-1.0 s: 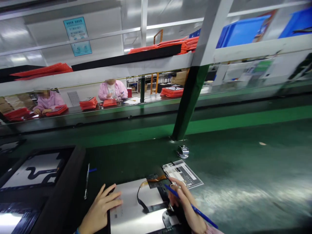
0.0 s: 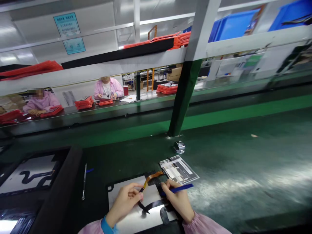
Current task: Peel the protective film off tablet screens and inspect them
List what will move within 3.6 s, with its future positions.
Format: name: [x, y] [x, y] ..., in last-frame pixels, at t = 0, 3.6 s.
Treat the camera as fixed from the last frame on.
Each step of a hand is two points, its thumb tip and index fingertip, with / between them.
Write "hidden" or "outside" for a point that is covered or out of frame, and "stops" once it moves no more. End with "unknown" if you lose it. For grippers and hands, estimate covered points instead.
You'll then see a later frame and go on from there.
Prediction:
blue pen tool: [178, 189] [100, 152]
tablet screen with flex cable: [141, 203] [91, 146]
left hand: [144, 194]/[144, 187] outside
right hand: [160, 181]/[170, 193] [83, 152]/[86, 149]

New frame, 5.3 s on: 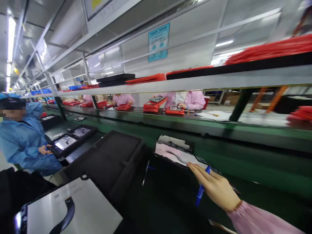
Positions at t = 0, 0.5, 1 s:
blue pen tool: [203, 186] [225, 210] outside
tablet screen with flex cable: [183, 161] [206, 180] [209, 187]
right hand: [205, 175]/[185, 166] [221, 197]/[204, 190] [244, 230]/[229, 214]

